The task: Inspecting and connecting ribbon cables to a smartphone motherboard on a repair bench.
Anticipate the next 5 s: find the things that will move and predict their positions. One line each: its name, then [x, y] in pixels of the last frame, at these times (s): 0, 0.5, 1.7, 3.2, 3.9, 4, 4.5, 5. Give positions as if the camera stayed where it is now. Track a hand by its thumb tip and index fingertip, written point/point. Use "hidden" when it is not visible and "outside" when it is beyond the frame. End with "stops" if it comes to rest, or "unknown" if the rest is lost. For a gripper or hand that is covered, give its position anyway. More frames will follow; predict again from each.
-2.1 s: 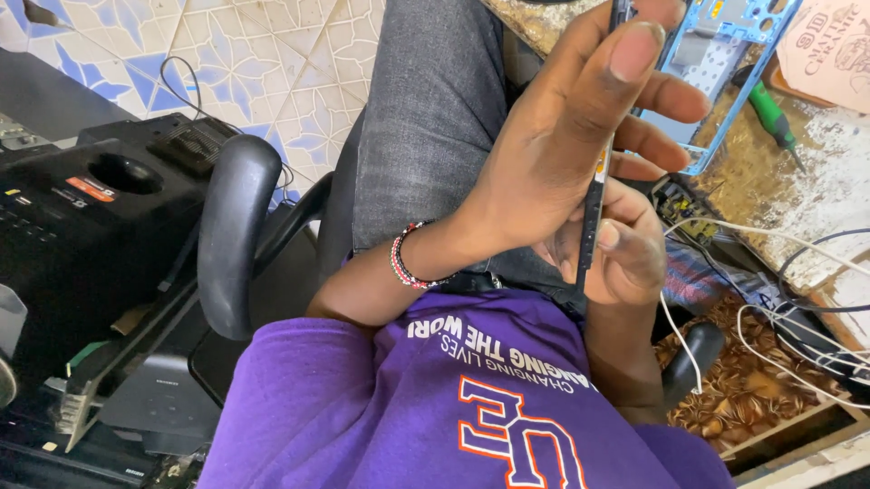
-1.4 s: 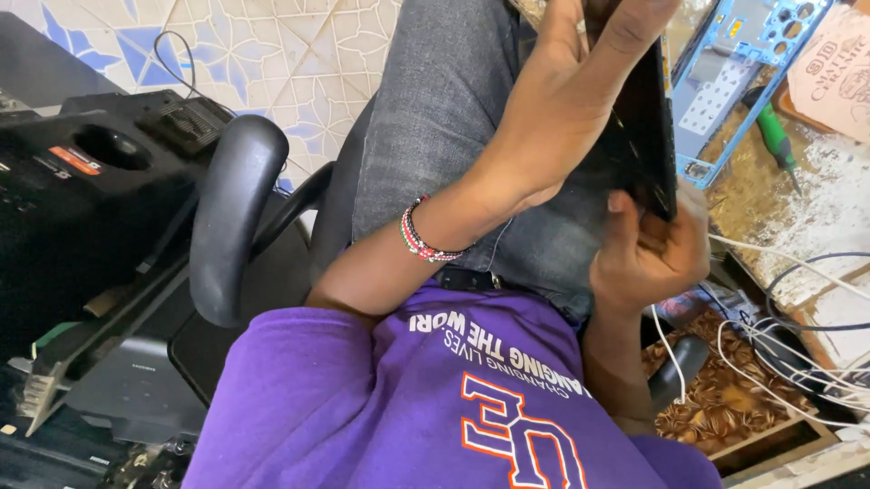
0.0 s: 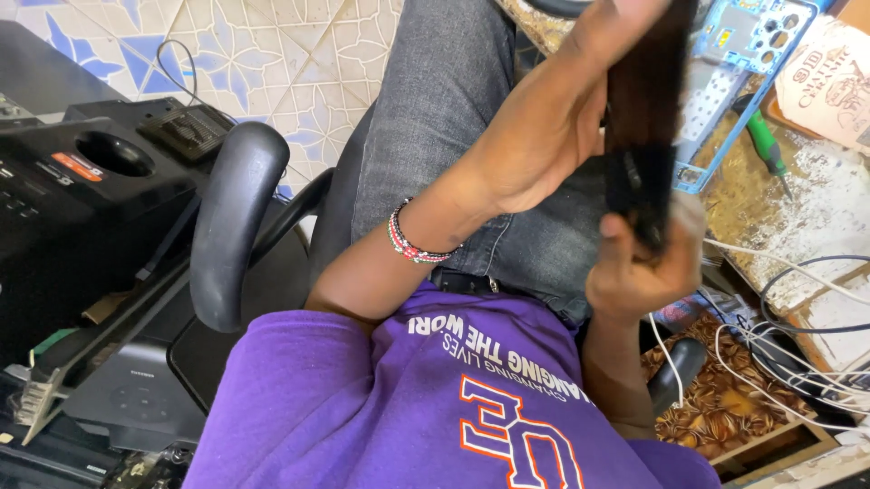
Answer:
opened smartphone with exposed motherboard and ribbon cable: [644, 115] [593, 133] [619, 166] [682, 151] [667, 171] [665, 175] [654, 169] [676, 180]
left hand: [627, 23]/outside [586, 5]/[733, 82] [671, 69]/[759, 108] [689, 145]/[678, 145] [688, 151]/[702, 121] [681, 157]/[695, 130] [659, 151]/[689, 116] [677, 186]/[702, 147]
right hand: [612, 221]/[640, 201] [618, 274]/[644, 246] [627, 184]/[661, 194] [645, 163]/[673, 162] [665, 207]/[683, 232] [667, 231]/[706, 249] [612, 261]/[634, 261] [670, 221]/[686, 196]

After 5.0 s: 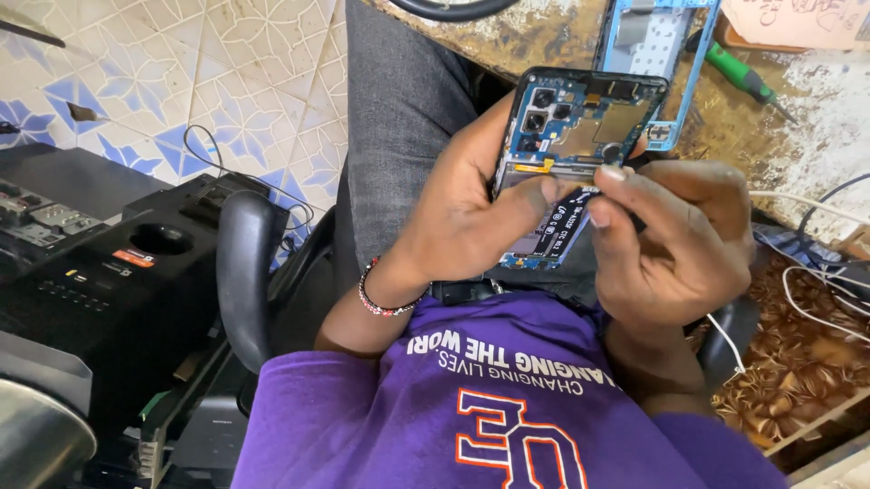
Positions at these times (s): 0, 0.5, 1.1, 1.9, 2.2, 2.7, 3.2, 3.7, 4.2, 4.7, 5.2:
opened smartphone with exposed motherboard and ribbon cable: [571, 166] [585, 173] [600, 200] [594, 188] [596, 194] [592, 193] [502, 117] [539, 92] [516, 99] [516, 103] [518, 94]
left hand: [565, 174]/[593, 124] [590, 196]/[611, 106] [602, 224]/[638, 142] [596, 193]/[624, 124] [587, 187]/[626, 127] [576, 180]/[608, 161] [454, 67]/[515, 50] [543, 153]/[596, 149] [535, 213]/[585, 116] [539, 213]/[578, 118] [537, 211]/[594, 127]
right hand: [598, 200]/[611, 171] [620, 197]/[666, 134] [618, 218]/[648, 171] [672, 187]/[655, 125] [669, 167]/[660, 177] [672, 156]/[650, 158] [580, 222]/[513, 216] [585, 213]/[556, 210] [554, 181]/[556, 173] [556, 180]/[560, 173] [567, 216]/[572, 181]

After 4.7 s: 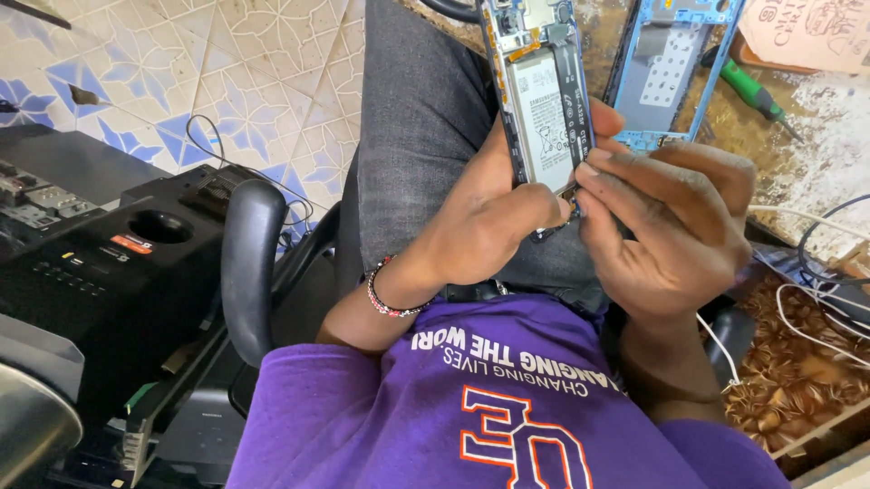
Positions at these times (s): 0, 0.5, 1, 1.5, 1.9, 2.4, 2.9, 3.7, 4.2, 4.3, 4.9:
opened smartphone with exposed motherboard and ribbon cable: [541, 102] [545, 92] [552, 68] [555, 75] [569, 82] [561, 111] [563, 112] [544, 120] [540, 120] [537, 121] [528, 127]
left hand: [558, 211]/[602, 119] [557, 208]/[619, 127] [537, 172]/[539, 113] [494, 84]/[628, 85] [522, 123]/[629, 27] [521, 135]/[644, 43] [521, 135]/[645, 43] [495, 146]/[628, 56] [494, 147]/[608, 56] [499, 150]/[607, 51] [518, 184]/[600, 49]
right hand: [577, 179]/[581, 173] [589, 213]/[593, 180] [544, 225]/[594, 187] [564, 218]/[602, 186] [578, 215]/[618, 181] [639, 202]/[640, 183] [617, 203]/[641, 189] [632, 222]/[641, 205] [620, 219]/[623, 205] [631, 217]/[628, 206] [643, 220]/[643, 200]

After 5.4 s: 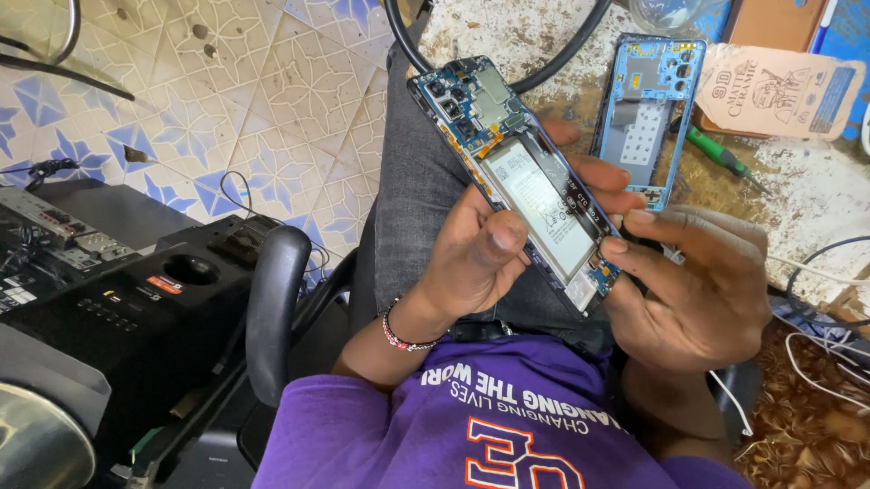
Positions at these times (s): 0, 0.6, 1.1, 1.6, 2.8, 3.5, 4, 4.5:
opened smartphone with exposed motherboard and ribbon cable: [518, 186] [521, 185] [521, 184] [529, 191] [522, 175] [485, 207] [501, 211] [504, 214]
left hand: [512, 231]/[574, 132] [508, 228]/[580, 134] [484, 213]/[578, 135] [491, 200]/[581, 150] [496, 201]/[578, 130] [427, 208]/[513, 89] [467, 216]/[538, 104] [473, 220]/[542, 106]
right hand: [614, 274]/[613, 250] [610, 282]/[616, 253] [598, 290]/[638, 256] [607, 294]/[619, 246] [576, 295]/[620, 255] [494, 298]/[523, 253] [508, 316]/[521, 204] [507, 317]/[524, 207]

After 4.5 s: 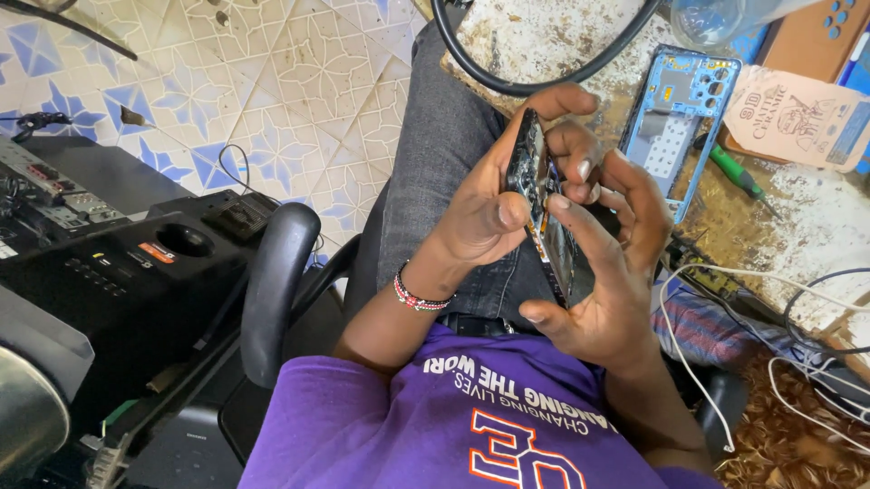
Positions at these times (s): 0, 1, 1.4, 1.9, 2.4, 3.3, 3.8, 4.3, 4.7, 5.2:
opened smartphone with exposed motherboard and ribbon cable: [540, 208] [536, 224] [522, 244] [521, 231] [521, 230] [519, 234] [542, 210] [563, 208] stops
left hand: [515, 209]/[589, 104] [499, 257]/[538, 171] [432, 243]/[484, 167] [417, 245]/[536, 116] [465, 262]/[583, 125] [470, 277]/[567, 147] [561, 199]/[570, 112] [600, 190]/[577, 132] [599, 187]/[578, 136] [599, 191]/[582, 137]
right hand: [530, 312]/[557, 204] [530, 299]/[624, 199] [524, 309]/[599, 200] [526, 308]/[603, 207] [530, 310]/[594, 204] [537, 318]/[592, 210] [604, 288]/[612, 210] [597, 219]/[594, 226] [593, 223]/[598, 228] [587, 222]/[592, 229]

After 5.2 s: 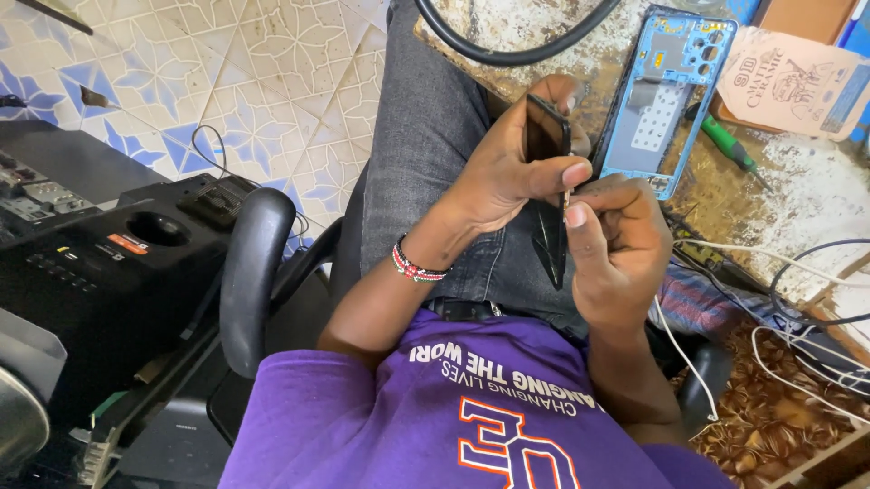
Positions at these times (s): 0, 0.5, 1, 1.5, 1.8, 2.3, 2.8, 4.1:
opened smartphone with exposed motherboard and ribbon cable: [549, 190] [547, 179] [546, 175] [546, 174] [545, 174] stops
left hand: [588, 171]/[570, 111] [581, 151]/[565, 104] [583, 145]/[580, 93] [582, 143]/[577, 97] [581, 143]/[578, 87] [579, 142]/[577, 93] [579, 142]/[575, 90] [569, 152]/[575, 99]
right hand: [576, 204]/[581, 211] [570, 185]/[571, 189] [569, 180]/[572, 186] [568, 179]/[572, 188] [568, 179]/[571, 188] [565, 178]/[571, 187] [566, 178]/[570, 187] [555, 186]/[560, 193]

